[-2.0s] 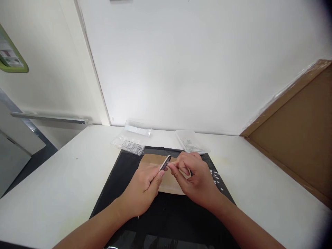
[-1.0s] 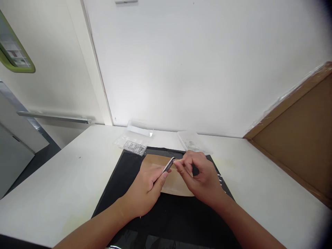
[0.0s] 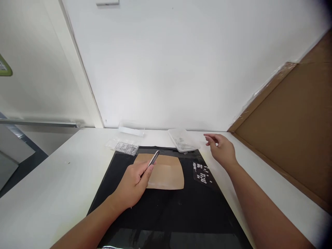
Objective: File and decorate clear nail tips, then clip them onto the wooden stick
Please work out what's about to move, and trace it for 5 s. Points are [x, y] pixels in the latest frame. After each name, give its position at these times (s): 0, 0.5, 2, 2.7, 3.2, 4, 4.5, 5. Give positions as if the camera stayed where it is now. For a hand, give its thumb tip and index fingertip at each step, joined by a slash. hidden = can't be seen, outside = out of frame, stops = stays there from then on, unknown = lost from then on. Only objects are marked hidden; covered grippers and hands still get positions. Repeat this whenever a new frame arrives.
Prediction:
clear nail tip: [204, 136] [200, 147] hidden hidden hidden hidden hidden hidden
left hand: [153, 166]/[154, 177] [153, 167]/[152, 178] [152, 167]/[154, 174] [151, 166]/[148, 177] [151, 166]/[151, 173] stops
right hand: [208, 137]/[204, 136] [199, 148]/[202, 147] [213, 146]/[207, 140] [189, 147]/[186, 146] [192, 145]/[189, 146] [196, 147]/[193, 146] [196, 145]/[194, 143] [197, 142]/[195, 141]

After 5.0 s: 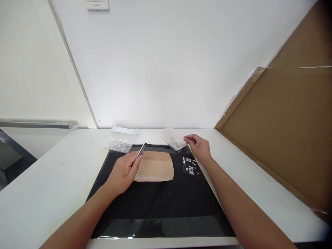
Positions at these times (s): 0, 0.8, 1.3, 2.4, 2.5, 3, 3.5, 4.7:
left hand: [141, 158]/[143, 165] [141, 158]/[141, 166] [141, 158]/[145, 160] [141, 157]/[145, 159] stops

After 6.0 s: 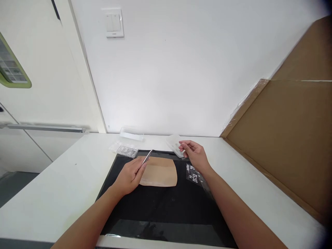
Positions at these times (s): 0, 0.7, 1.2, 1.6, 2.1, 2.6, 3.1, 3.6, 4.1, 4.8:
black curved nail file: [145, 161] [143, 160] [145, 160] [153, 161] [153, 164] [153, 165] [153, 166] [153, 166] [151, 165] [151, 165]
clear nail tip: [179, 143] [169, 155] [165, 155] [160, 158] [161, 158] [159, 161] [160, 160] [158, 162] [155, 165] [154, 165]
left hand: [145, 166]/[152, 159] [143, 164]/[150, 155] [146, 163]/[148, 171] [156, 160]/[151, 175] [155, 165]/[153, 178] [155, 168]/[152, 182] [155, 167]/[158, 176] [155, 166]/[154, 180] [154, 166]/[148, 179] [153, 166]/[151, 179]
right hand: [182, 143]/[179, 143] [170, 154]/[171, 157] [168, 156]/[166, 157] [163, 159]/[161, 161] [163, 159]/[164, 161] [162, 161]/[161, 164] [163, 161]/[163, 164] [162, 161]/[162, 165] [159, 163]/[161, 168] [159, 161]/[160, 166]

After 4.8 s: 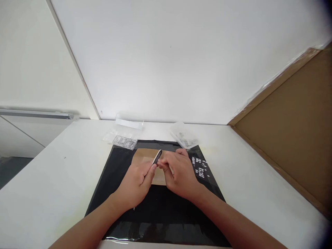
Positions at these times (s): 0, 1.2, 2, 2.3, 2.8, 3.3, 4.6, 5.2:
clear nail tip: [157, 163] [159, 161] [162, 155] [160, 158] [160, 159] [159, 161] [173, 144] [191, 138]
left hand: [157, 165]/[154, 179] [157, 169]/[162, 172] [157, 171]/[162, 174] [156, 171]/[164, 169] [157, 172]/[165, 168] [156, 170]/[164, 167] [155, 165]/[162, 161] [154, 167]/[160, 161]
right hand: [164, 159]/[165, 165] [164, 156]/[166, 163] [167, 157]/[168, 163] [166, 158]/[168, 165] [166, 156]/[168, 163] [164, 158]/[166, 164] [177, 141]/[181, 144] [195, 139]/[194, 140]

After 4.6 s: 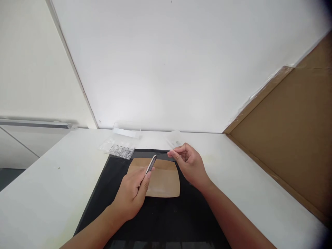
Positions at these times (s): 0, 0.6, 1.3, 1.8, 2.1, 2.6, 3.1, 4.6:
black curved nail file: [148, 170] [146, 170] [145, 169] [144, 168] [142, 167] [142, 166] [141, 165] [101, 152]
clear nail tip: [168, 153] [186, 147] [187, 146] hidden hidden hidden hidden hidden
left hand: [149, 176]/[157, 171] [148, 177]/[155, 171] [148, 176]/[155, 171] [147, 175]/[152, 171] [146, 175]/[151, 169] [147, 174]/[152, 173] [145, 174]/[151, 171] [102, 142]/[110, 144]
right hand: [172, 150]/[175, 153] [190, 148]/[189, 149] [188, 146]/[189, 147] [206, 141]/[198, 139] [212, 148]/[215, 137] [205, 150]/[212, 146] [210, 147]/[214, 143] [282, 166]/[255, 145]

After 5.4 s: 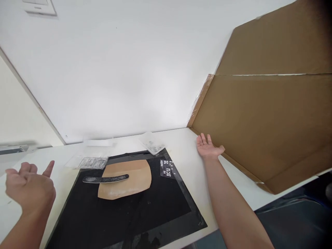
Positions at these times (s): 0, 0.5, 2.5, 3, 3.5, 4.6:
right hand: [224, 142]/[208, 132] [224, 143]/[208, 132] [167, 143]/[173, 137] [168, 144]/[171, 137] [171, 144]/[172, 139] [184, 146]/[186, 145]

